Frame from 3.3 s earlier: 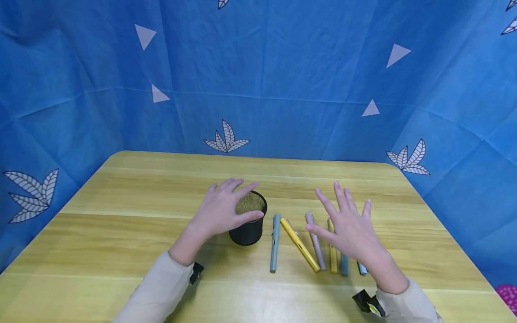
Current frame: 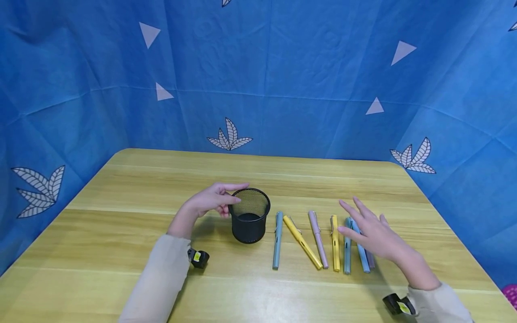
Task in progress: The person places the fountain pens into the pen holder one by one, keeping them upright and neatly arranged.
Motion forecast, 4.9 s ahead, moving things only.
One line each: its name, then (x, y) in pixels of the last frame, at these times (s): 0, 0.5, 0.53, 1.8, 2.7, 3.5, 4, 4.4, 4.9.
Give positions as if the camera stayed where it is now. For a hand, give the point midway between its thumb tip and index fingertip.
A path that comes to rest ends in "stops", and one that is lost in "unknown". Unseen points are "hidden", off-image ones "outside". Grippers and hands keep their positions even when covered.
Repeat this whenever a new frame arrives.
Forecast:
right hand: (339, 213) (348, 213) (349, 213) (367, 213) (364, 220) (361, 220) (359, 220) (359, 222) (361, 224)

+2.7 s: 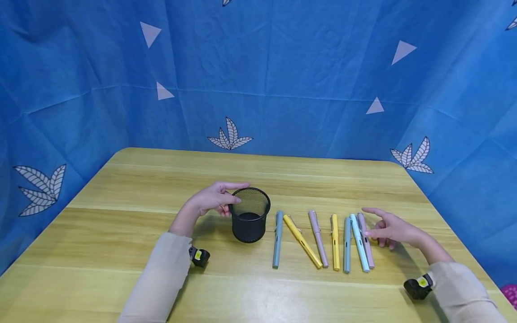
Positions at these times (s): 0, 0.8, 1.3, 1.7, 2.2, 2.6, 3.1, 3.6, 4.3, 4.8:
lilac fountain pen: (366, 241) (366, 241) (366, 241) (366, 241) (370, 243) (372, 238) (370, 235) (365, 227) (358, 223) (353, 221)
right hand: (364, 219) (361, 219) (359, 219) (358, 221) (361, 223) (364, 218) (362, 214) (358, 208) (354, 202) (349, 200)

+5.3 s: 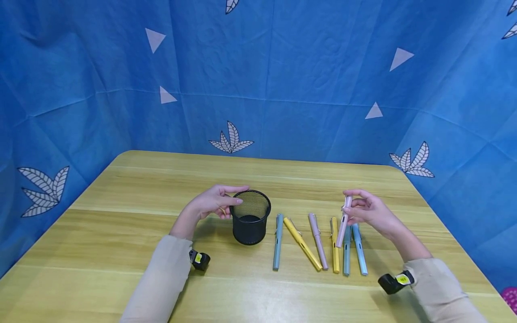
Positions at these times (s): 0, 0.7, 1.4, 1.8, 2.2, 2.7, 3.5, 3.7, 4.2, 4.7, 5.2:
lilac fountain pen: (343, 222) (334, 214) (325, 205) (319, 200) (314, 202) (308, 200) (296, 192) (291, 190) (284, 188) (275, 188) (265, 194)
right hand: (343, 202) (336, 192) (329, 184) (325, 180) (320, 182) (315, 180) (306, 174) (301, 173) (295, 169) (285, 169) (272, 176)

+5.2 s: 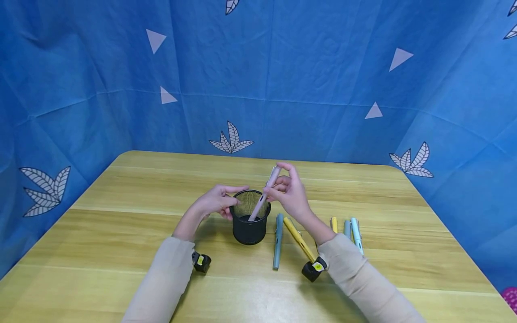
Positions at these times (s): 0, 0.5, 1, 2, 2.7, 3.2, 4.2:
lilac fountain pen: (265, 194) (258, 200) (256, 206) (250, 213) stops
right hand: (272, 176) (265, 180) (260, 186) (256, 189) (259, 187) (260, 187) (268, 192)

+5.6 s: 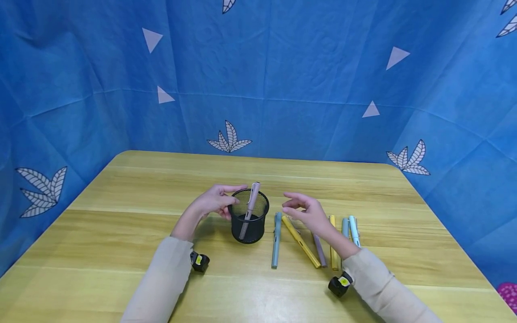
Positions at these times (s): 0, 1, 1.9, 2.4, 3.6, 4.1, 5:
right hand: (285, 201) (300, 202) (317, 203) (326, 206) (345, 209) (352, 213) (359, 213)

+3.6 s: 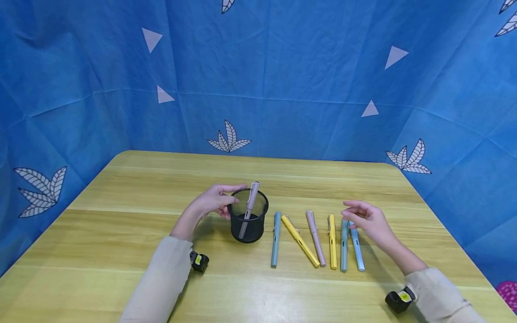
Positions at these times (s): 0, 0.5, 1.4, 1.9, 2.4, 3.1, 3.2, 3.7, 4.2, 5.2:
right hand: (344, 208) (352, 211) (359, 212) (354, 217) (350, 218) (348, 220) (348, 220) (349, 219) (351, 220) (358, 224)

